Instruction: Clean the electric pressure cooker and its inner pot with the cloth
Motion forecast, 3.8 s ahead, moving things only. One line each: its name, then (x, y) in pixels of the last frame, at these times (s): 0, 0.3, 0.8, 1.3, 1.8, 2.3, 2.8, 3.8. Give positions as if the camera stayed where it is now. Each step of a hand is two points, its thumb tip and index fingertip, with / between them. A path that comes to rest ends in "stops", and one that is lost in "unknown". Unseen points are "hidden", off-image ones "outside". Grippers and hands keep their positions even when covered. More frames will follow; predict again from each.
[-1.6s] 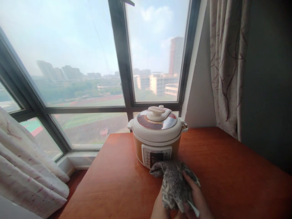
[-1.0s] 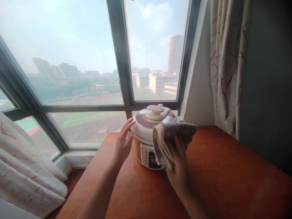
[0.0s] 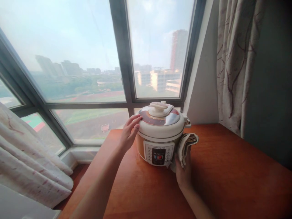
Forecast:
grey cloth: (185, 149) (175, 163) (172, 140) (184, 159) (171, 176) (182, 161) (195, 145) (185, 145)
right hand: (177, 154)/(185, 143) (167, 175)/(173, 159) (167, 156)/(167, 141) (177, 156)/(181, 150) (177, 170)/(173, 166) unknown

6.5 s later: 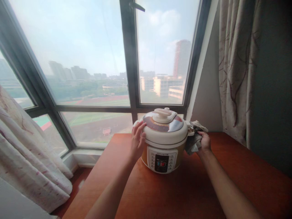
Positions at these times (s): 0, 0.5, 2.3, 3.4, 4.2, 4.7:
grey cloth: (194, 136) (187, 121) hidden (186, 143) (146, 147) hidden
right hand: (197, 131)/(193, 129) (188, 121)/(185, 119) unknown

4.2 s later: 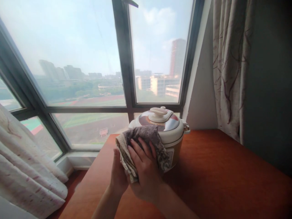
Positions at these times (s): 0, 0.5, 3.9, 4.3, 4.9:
grey cloth: (141, 148) hidden (130, 120) (130, 120) (128, 122)
right hand: (128, 173)/(127, 147) (165, 133)/(160, 124) (183, 121)/(179, 120) (182, 117)/(180, 117) (149, 115)/(155, 113)

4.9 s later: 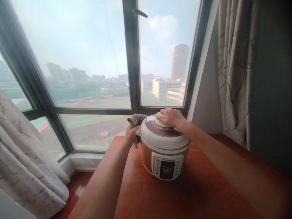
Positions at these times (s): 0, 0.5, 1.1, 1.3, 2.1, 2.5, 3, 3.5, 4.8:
white and brown cooker lid: (165, 130) (175, 110) (231, 132) (237, 150) (235, 172) (230, 173) stops
electric pressure cooker body: (164, 160) (164, 160) (164, 160) (164, 160) (164, 160) (164, 160) (164, 160) (164, 160) (165, 152)
right hand: (156, 118)/(161, 116) (170, 95)/(173, 91) (225, 119)/(231, 111) (228, 131)/(233, 127) (226, 154)/(230, 149) (222, 156)/(225, 150) (218, 154)/(224, 147) (202, 132)/(200, 130) (187, 122)/(182, 121)

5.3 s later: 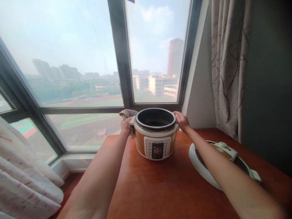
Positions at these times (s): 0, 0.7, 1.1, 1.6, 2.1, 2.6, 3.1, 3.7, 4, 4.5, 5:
grey cloth: (128, 117) (137, 109) (138, 109) (132, 102) (111, 96) (119, 177) (122, 180) (124, 175) (127, 167) (131, 158) (132, 153)
electric pressure cooker body: (156, 141) (167, 143) stops
black-lined inner pot: (156, 119) (155, 118) (156, 118) (154, 113) (161, 120) (176, 209) (169, 207) (168, 204) (167, 192) (167, 181) (167, 178)
left hand: (132, 117)/(132, 118) (136, 114)/(135, 112) (139, 117)/(136, 113) (137, 109)/(133, 107) (128, 101)/(121, 94) (130, 180)/(125, 168) (132, 182)/(129, 173) (132, 179)/(129, 168) (134, 170)/(132, 163) (138, 160)/(137, 155) (139, 156)/(137, 151)
right hand: (176, 114)/(172, 114) (176, 115)/(174, 114) (173, 119)/(173, 120) (173, 107)/(172, 107) (194, 109)/(190, 103) (207, 180)/(198, 164) (193, 178)/(189, 168) (191, 172)/(187, 166) (188, 164)/(184, 160) (187, 157)/(184, 153) (187, 156)/(184, 151)

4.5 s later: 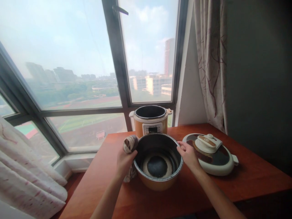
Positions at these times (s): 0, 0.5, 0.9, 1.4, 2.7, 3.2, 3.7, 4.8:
grey cloth: (130, 149) (131, 146) (128, 145) (153, 141) (155, 151) (166, 182) (160, 176) (167, 164)
black-lined inner pot: (158, 161) (158, 159) (158, 159) (157, 154) stops
left hand: (136, 151)/(135, 147) (137, 147)/(136, 144) (133, 138)/(130, 136) (155, 138)/(154, 138) (154, 144)/(156, 145) (154, 195)/(175, 190) (146, 172)/(155, 164) (153, 175)/(157, 171)
right hand: (177, 146)/(176, 144) (177, 145)/(176, 143) (177, 147)/(175, 145) (177, 147)/(173, 147) (178, 145)/(174, 145) (178, 145)/(176, 144) (172, 187)/(163, 167) (184, 164)/(177, 160)

